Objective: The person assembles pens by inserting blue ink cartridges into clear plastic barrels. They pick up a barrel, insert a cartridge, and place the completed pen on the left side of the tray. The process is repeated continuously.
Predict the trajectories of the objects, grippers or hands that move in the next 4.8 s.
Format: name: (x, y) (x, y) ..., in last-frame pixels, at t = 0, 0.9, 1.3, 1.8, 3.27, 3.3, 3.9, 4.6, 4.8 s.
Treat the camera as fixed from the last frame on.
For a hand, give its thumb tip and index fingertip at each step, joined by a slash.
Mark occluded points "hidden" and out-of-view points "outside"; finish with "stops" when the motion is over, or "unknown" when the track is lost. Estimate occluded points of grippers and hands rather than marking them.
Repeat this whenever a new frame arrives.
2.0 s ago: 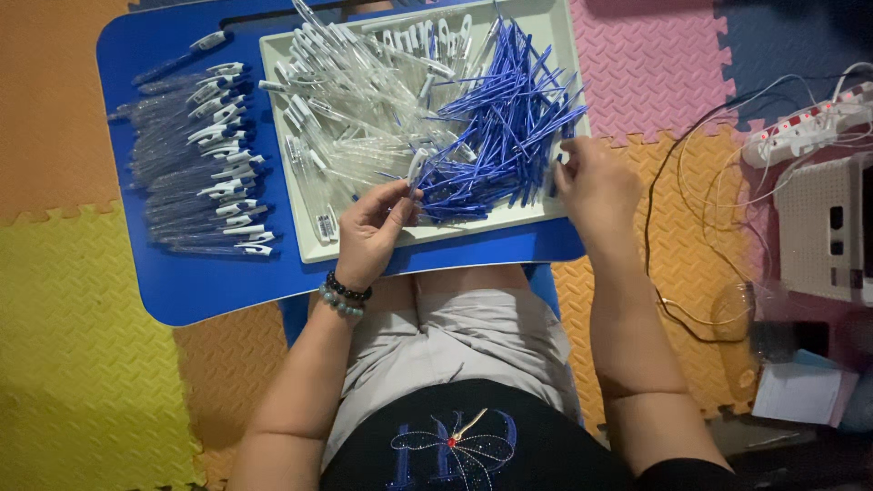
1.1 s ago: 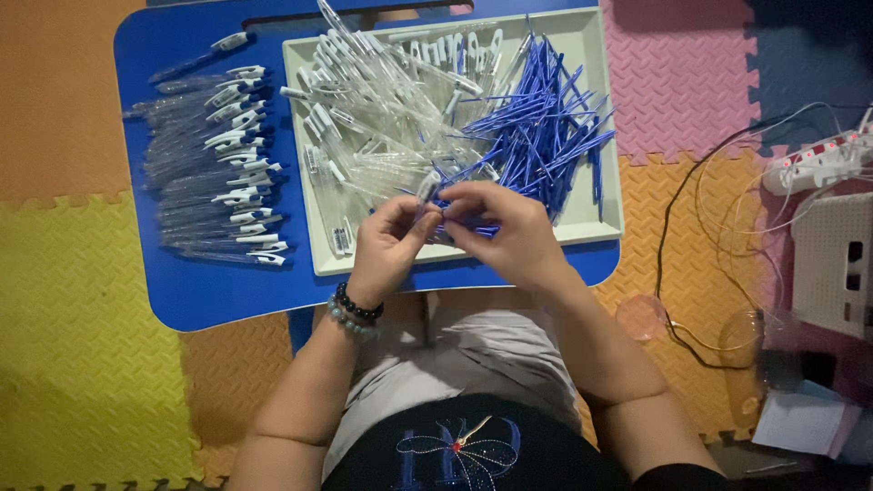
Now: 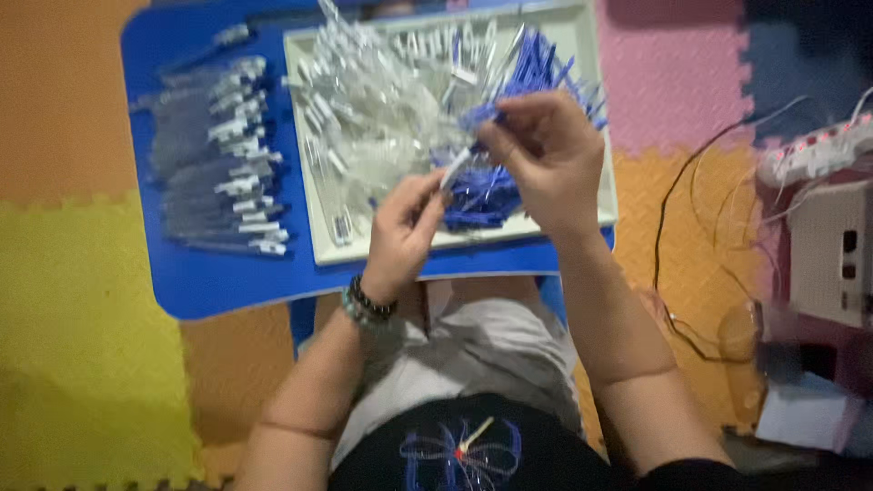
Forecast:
clear pen barrel with white clip: (449, 175) (439, 177) (441, 177) (441, 177) (211, 181) stops
blue pen plunger: (484, 134) (466, 140) (461, 148) (451, 161) hidden hidden hidden hidden hidden
left hand: (446, 197)/(452, 169) (435, 201)/(443, 174) (433, 203)/(443, 174) (433, 202)/(442, 175) (200, 200)/(212, 160) (198, 202)/(211, 159) (343, 202)/(336, 187) (407, 216)/(399, 214) (401, 222)/(398, 222)
right hand: (480, 132)/(499, 111) (464, 132)/(479, 114) (469, 129)/(470, 124) (461, 144)/(457, 146) (508, 190)/(509, 184) (503, 197)/(503, 190) (473, 239)/(479, 239) (479, 235)/(480, 224) (486, 228)/(486, 226)

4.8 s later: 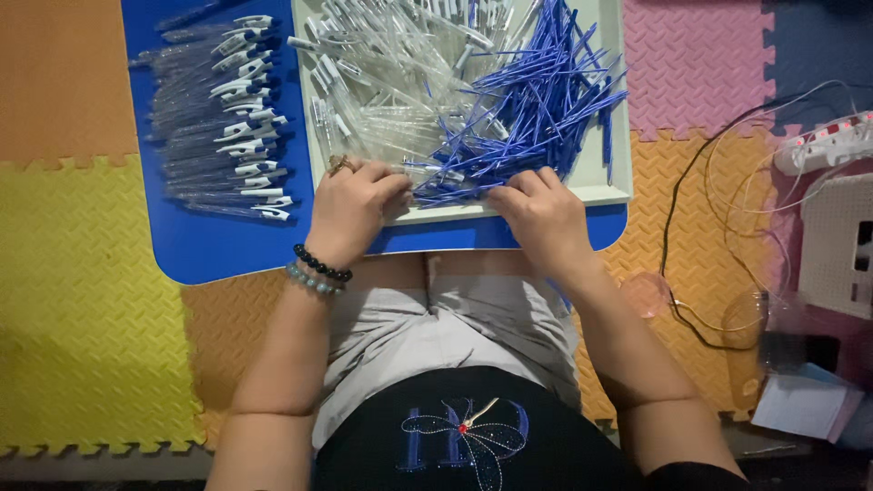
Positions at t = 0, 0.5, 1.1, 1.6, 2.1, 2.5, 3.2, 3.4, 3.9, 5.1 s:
clear pen barrel with white clip: (404, 170) (389, 174) (420, 158) (436, 157) (427, 151) (413, 175) (411, 174) (410, 175) (419, 158) (414, 160)
left hand: (409, 189)/(405, 188) (383, 180)/(383, 175) (418, 168)/(422, 148) (428, 165)/(437, 149) (420, 160)/(427, 142) (435, 176)/(428, 145) (420, 169)/(424, 161) (425, 167)/(429, 159) (413, 168)/(427, 145) (414, 167)/(417, 152)
right hand: (495, 198)/(495, 196) (503, 208)/(506, 199) (518, 191)/(521, 188) (504, 141)/(499, 143) (494, 127)/(491, 126) (444, 153)/(441, 149) (477, 139)/(479, 125) (440, 168)/(438, 159) (484, 143)/(481, 148) (463, 133)/(466, 142)

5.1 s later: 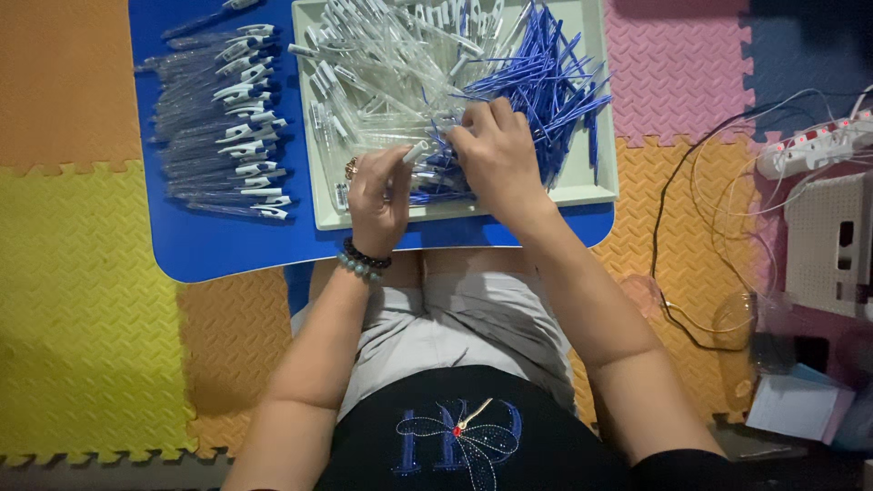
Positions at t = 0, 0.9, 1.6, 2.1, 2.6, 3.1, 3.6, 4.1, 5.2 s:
clear pen barrel with white clip: (408, 157) (424, 164) (425, 162) (420, 159) (433, 163) (428, 157) (413, 156) (405, 156) (414, 158)
thin blue ink cartridge: (457, 134) (500, 117) (450, 141) hidden hidden hidden hidden hidden hidden
blue pen plunger: (592, 142) (592, 142) (592, 142) (592, 142) (592, 142) (592, 142) (589, 136) (551, 144) (446, 143)
left hand: (407, 164)/(410, 149) (419, 172)/(426, 153) (421, 171)/(426, 153) (417, 166)/(419, 147) (430, 176)/(432, 148) (420, 177)/(424, 142) (413, 170)/(408, 139) (414, 171)/(403, 139) (420, 174)/(414, 149)
right hand: (454, 134)/(457, 142) (508, 111)/(516, 97) (457, 131)/(457, 125) (581, 121)/(582, 113) (465, 133)/(462, 134) (459, 155)/(449, 124) (583, 153)/(595, 139) (540, 157)/(552, 126) (463, 116)/(467, 112)

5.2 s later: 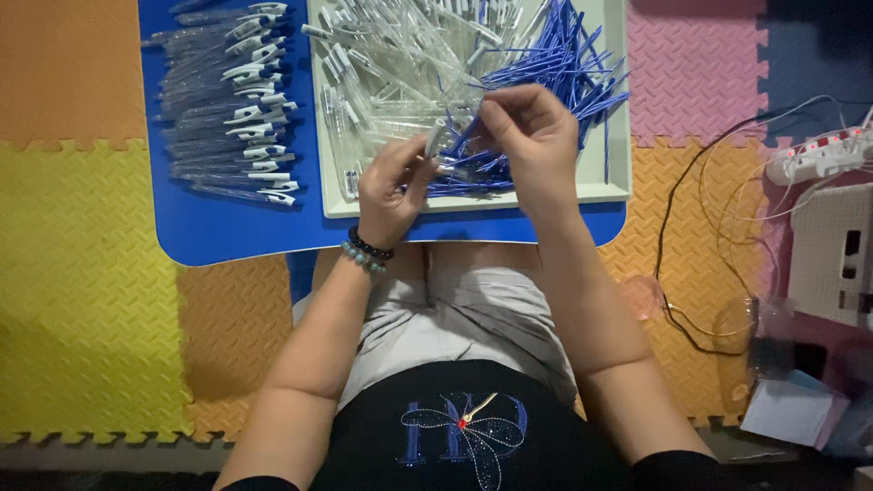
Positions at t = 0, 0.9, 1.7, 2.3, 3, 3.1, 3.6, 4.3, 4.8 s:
clear pen barrel with white clip: (430, 147) (437, 147) (433, 143) (431, 145) (429, 143) (431, 143) (432, 143) (392, 115) (428, 134)
blue pen plunger: (467, 132) (460, 117) (446, 122) (443, 128) (442, 129) (443, 129) (443, 129) (394, 95) (436, 115)
left hand: (434, 164)/(430, 138) (437, 168)/(435, 144) (431, 166)/(428, 139) (429, 165)/(428, 137) (426, 160)/(425, 134) (424, 155)/(427, 131) (427, 159)/(428, 133) (381, 128)/(395, 110) (417, 145)/(427, 132)
right hand: (484, 105)/(488, 101) (468, 95)/(477, 89) (446, 102)/(452, 91) (450, 110)/(449, 100) (453, 119)/(445, 111) (456, 117)/(449, 109) (455, 117)/(454, 113) (504, 117)/(496, 102) (463, 116)/(436, 93)

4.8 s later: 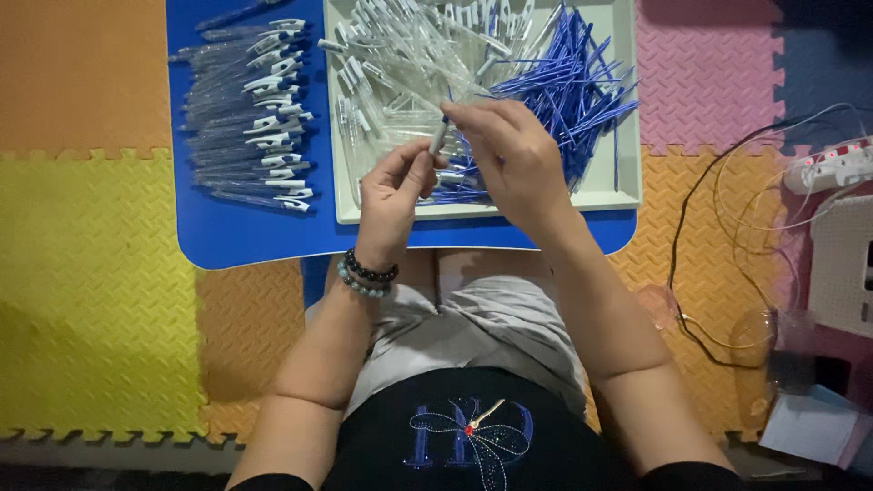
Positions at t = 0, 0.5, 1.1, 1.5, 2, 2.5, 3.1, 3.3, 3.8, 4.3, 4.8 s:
clear pen barrel with white clip: (436, 143) (437, 152) (250, 143) stops
clear pen barrel with white clip: hidden hidden hidden hidden hidden (435, 101) (408, 70) (434, 104) (471, 142) (472, 149) (474, 152)
left hand: (427, 154)/(436, 142) (429, 160)/(437, 145) (252, 155)/(257, 134) (310, 155)/(314, 135) (385, 143)/(391, 128) (432, 116)/(436, 110) (391, 124)/(386, 89) (418, 150)/(422, 114) (457, 179)/(464, 146) (458, 175)/(469, 148) (457, 180)/(472, 154)
right hand: (470, 126)/(444, 104) (491, 126)/(464, 113) (507, 168)/(508, 164) (530, 156)/(531, 155) (496, 168)/(496, 160) (484, 155)/(491, 151) (504, 125)/(499, 100) (507, 124)/(505, 111) (521, 103)/(531, 92) (512, 115)/(523, 103) (503, 124)/(510, 115)

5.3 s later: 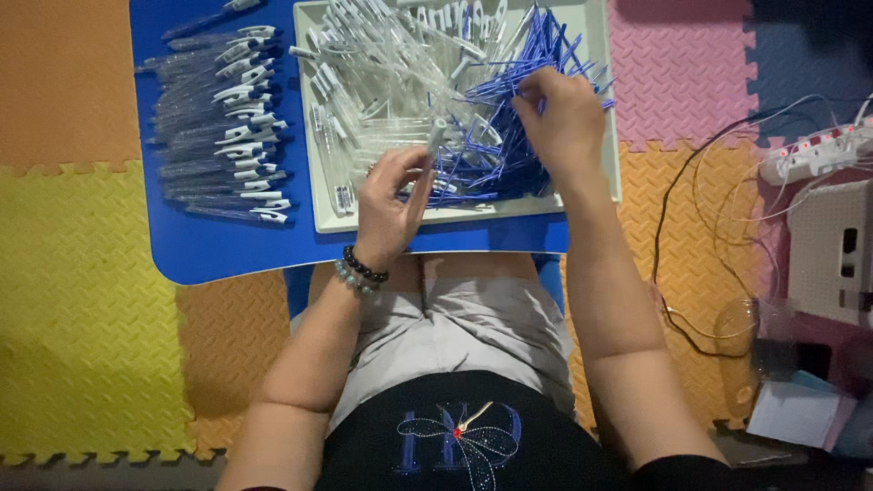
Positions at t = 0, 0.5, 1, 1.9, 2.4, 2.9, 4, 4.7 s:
clear pen barrel with white clip: (431, 150) (429, 146) (434, 146) (444, 152) (435, 145) (399, 149) (406, 152) (448, 169)
thin blue ink cartridge: (516, 93) (503, 92) (487, 116) (473, 133) hidden hidden hidden hidden
blue pen plunger: hidden hidden hidden hidden hidden hidden (559, 175) (502, 114)
left hand: (431, 171)/(432, 153) (421, 171)/(421, 146) (425, 174)/(425, 148) (428, 177)/(436, 155) (425, 177)/(422, 147) (417, 168)/(411, 149) (426, 172)/(412, 152) (443, 188)/(445, 166)
right hand: (518, 99)/(524, 89) (513, 95)/(505, 78) (510, 94)/(503, 110) (502, 103)/(493, 118) (512, 107)/(492, 66) (543, 128)/(540, 113) (556, 174)/(557, 176) (498, 136)/(506, 89)

